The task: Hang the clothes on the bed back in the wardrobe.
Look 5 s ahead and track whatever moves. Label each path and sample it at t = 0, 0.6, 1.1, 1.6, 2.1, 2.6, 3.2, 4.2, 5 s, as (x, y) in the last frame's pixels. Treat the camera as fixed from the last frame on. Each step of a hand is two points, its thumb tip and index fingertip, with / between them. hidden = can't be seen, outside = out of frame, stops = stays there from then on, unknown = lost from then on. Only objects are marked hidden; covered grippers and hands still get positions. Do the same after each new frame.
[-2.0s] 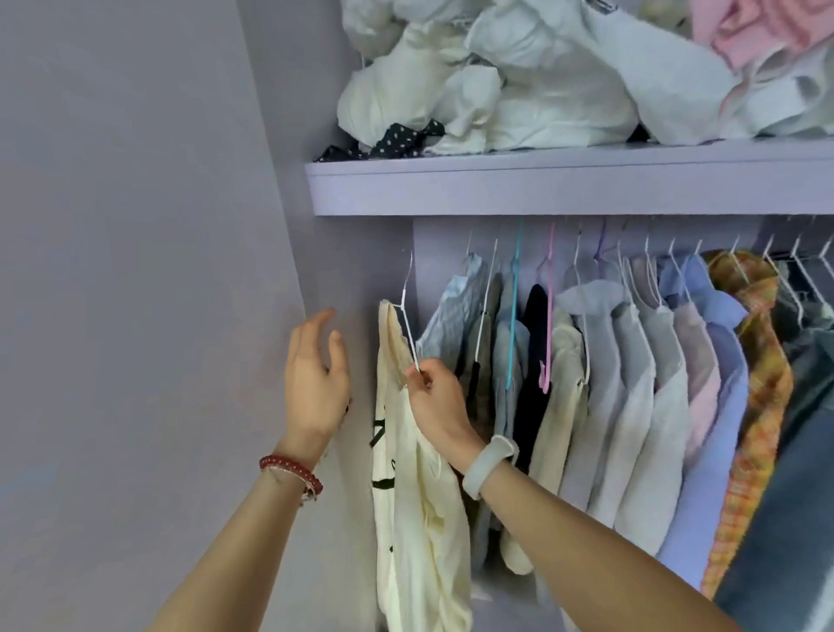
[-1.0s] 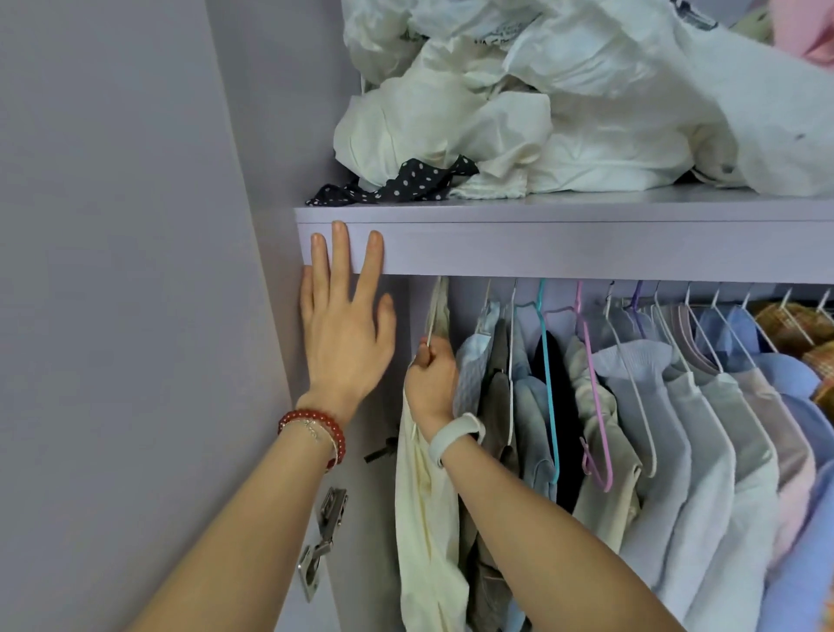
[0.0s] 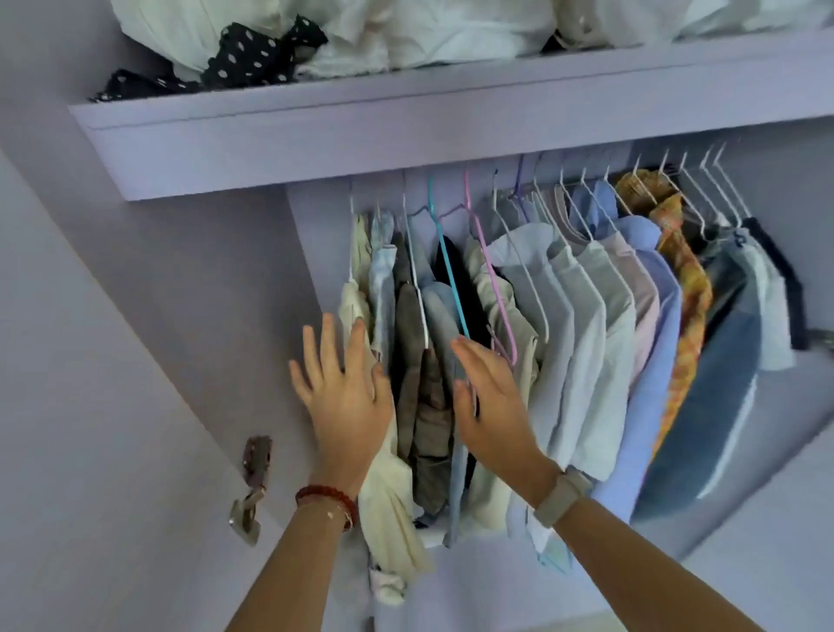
left hand: (373, 365)/(359, 319) outside unknown
right hand: (458, 379)/(454, 343) outside unknown

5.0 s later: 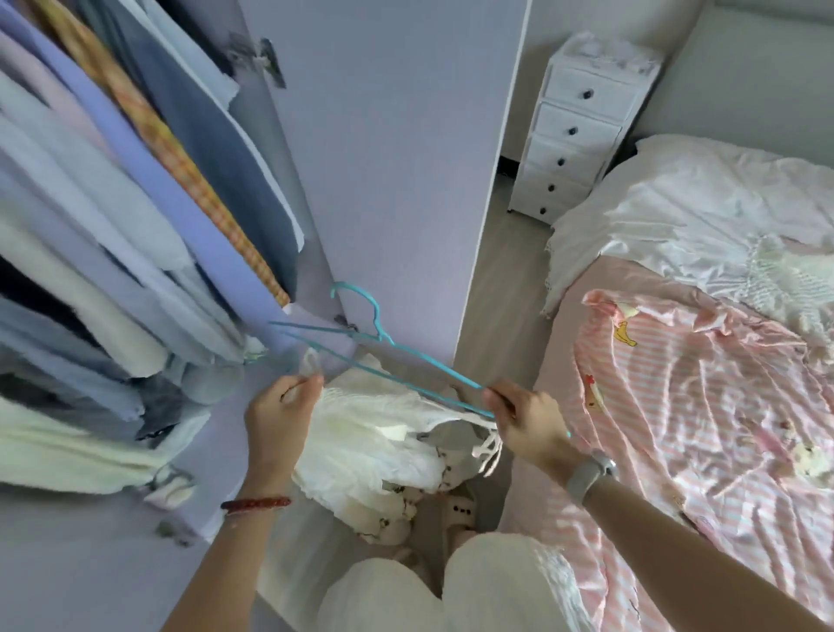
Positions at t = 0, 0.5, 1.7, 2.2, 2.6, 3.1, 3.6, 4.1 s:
cream dress on teal hanger: (371, 450) (127, 483) outside outside outside outside outside outside
left hand: (315, 374)/(316, 395) outside outside outside outside outside outside outside
right hand: (488, 390)/(483, 392) (163, 284)/(175, 297) outside outside outside outside outside outside

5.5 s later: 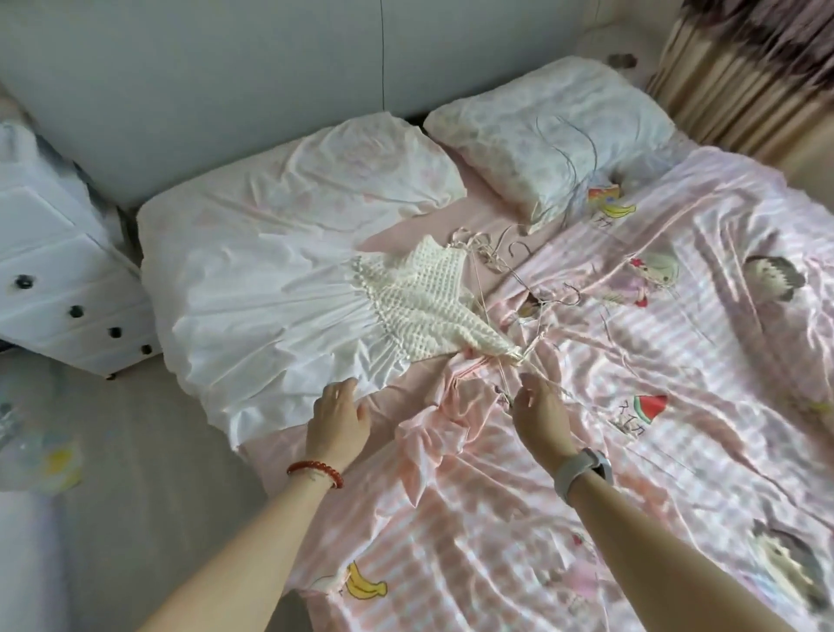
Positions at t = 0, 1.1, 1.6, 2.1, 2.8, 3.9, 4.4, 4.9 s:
white crochet dress on wire hanger: (365, 313) (377, 301) (348, 372) (418, 395) (391, 386) (350, 362) (374, 377) (374, 384)
left hand: (360, 403)/(352, 378) (341, 346)/(345, 350) (364, 410)/(360, 394) (456, 327)/(451, 309) (386, 267)/(389, 263) (360, 335)/(318, 284) (410, 461)/(387, 408) (351, 423)/(360, 424)
right hand: (528, 390)/(519, 379) (528, 304)/(525, 308) (533, 392)/(540, 381) (549, 422)/(545, 414) (529, 397)/(519, 393) (566, 272)/(556, 280) (624, 419)/(604, 416) (599, 428)/(587, 418)

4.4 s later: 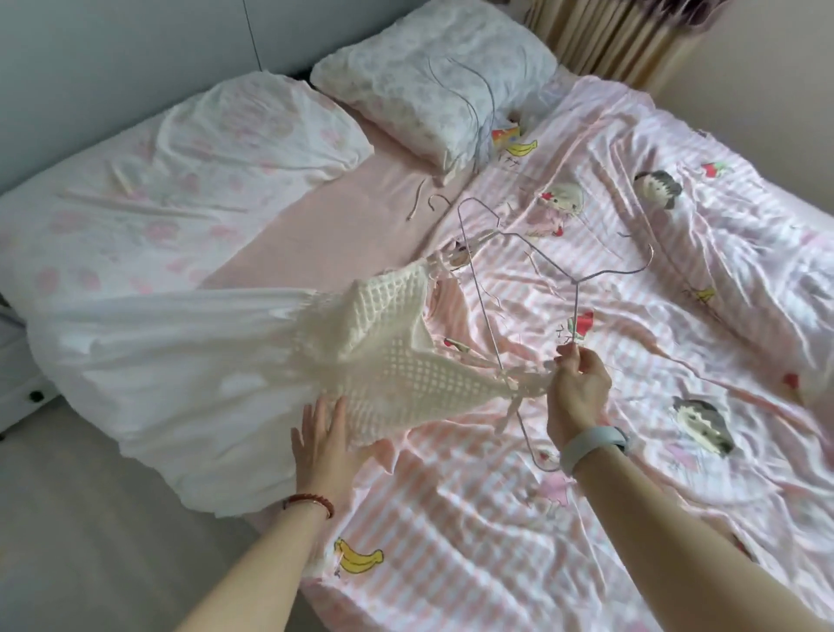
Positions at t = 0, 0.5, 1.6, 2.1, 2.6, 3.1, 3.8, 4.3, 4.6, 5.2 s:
white crochet dress on wire hanger: (319, 365) (322, 378) outside outside hidden hidden hidden hidden hidden hidden
left hand: (378, 439)/(341, 392) (306, 419)/(315, 417) unknown
right hand: (573, 344)/(554, 346) (552, 358)/(539, 351) outside outside unknown

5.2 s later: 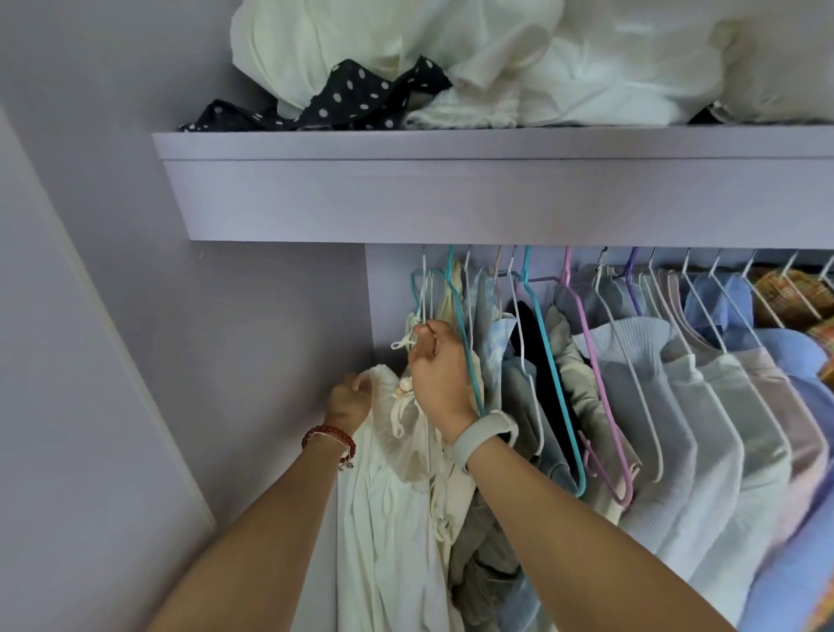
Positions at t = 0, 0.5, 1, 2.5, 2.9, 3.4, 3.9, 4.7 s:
cream garment with black trim on white hanger: (456, 495) (456, 495) (456, 495) (456, 495) (440, 477) (411, 526) (423, 517) (423, 517)
cream dress on teal hanger: (414, 528) (414, 528) (414, 528) (414, 528) (414, 528) (393, 549) (404, 516) (404, 516)
white crochet dress on wire hanger: (391, 515) (387, 535) (389, 569) (378, 559) (367, 568) (359, 565) (383, 433) (383, 433)
light blue checked top on hanger: (495, 345) (495, 345) (495, 345) (481, 335) (469, 335) (411, 352) (421, 370) (421, 370)
bunch of trousers on hangers: (547, 430) (547, 430) (547, 430) (547, 430) (547, 430) (547, 430) (547, 430) (517, 498)
left hand: (364, 377)/(364, 382) (339, 373)/(352, 376) (378, 323)/(389, 322) (374, 365)/(379, 353) (343, 369)/(352, 354) (379, 378)/(350, 349) (508, 366)/(494, 329) (510, 403)/(504, 373)
right hand: (429, 329)/(413, 339) (401, 328)/(383, 334) (403, 357)/(390, 363) (477, 391)/(484, 365) (467, 396)/(472, 354) (408, 403)/(398, 365) (624, 422)/(632, 388) (589, 445)/(576, 379)

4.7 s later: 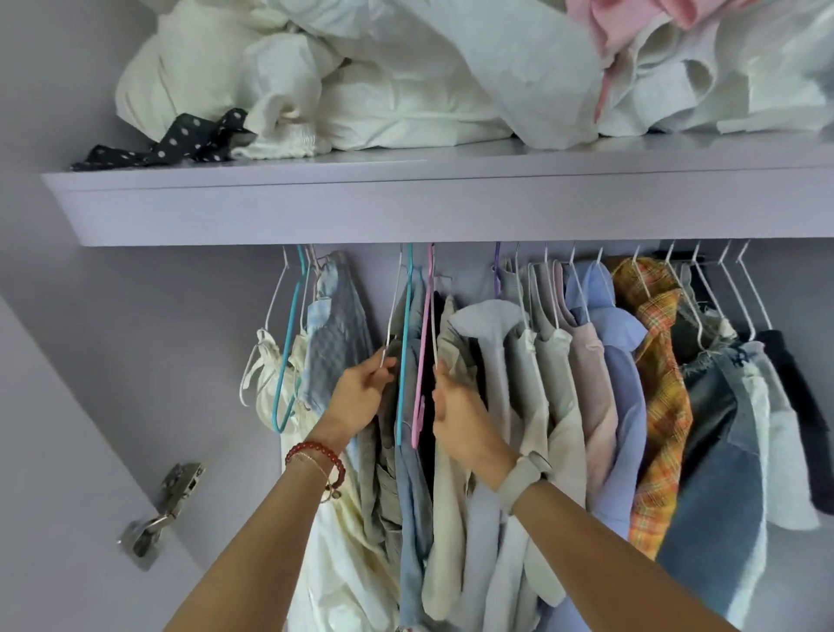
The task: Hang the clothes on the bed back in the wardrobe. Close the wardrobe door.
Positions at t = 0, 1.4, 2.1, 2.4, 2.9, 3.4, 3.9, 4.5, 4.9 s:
bunch of trousers on hangers: (410, 456) (423, 414) stops
bunch of shirts on hangers: (573, 417) (573, 417) (572, 439) (537, 449) (543, 476) (540, 493) stops
bunch of denim and dark clothes on hangers: (730, 456) (730, 456) (730, 456) (730, 456) (730, 456) (687, 467) (672, 470) (665, 494) (665, 494)
left hand: (381, 371)/(384, 348) (466, 329)/(443, 286) (531, 357)/(520, 325) (524, 356)/(518, 327) (630, 350)/(592, 297) (616, 355)/(590, 305) (611, 357)/(588, 308) (620, 388)/(594, 340) (729, 480)/(718, 416)
right hand: (435, 403)/(433, 351) (632, 381)/(637, 363) (645, 395)/(639, 347) (578, 393)/(574, 378) (706, 364)/(759, 339) (700, 352)/(757, 336) (743, 353)/(765, 351) (748, 440)/(775, 392) outside

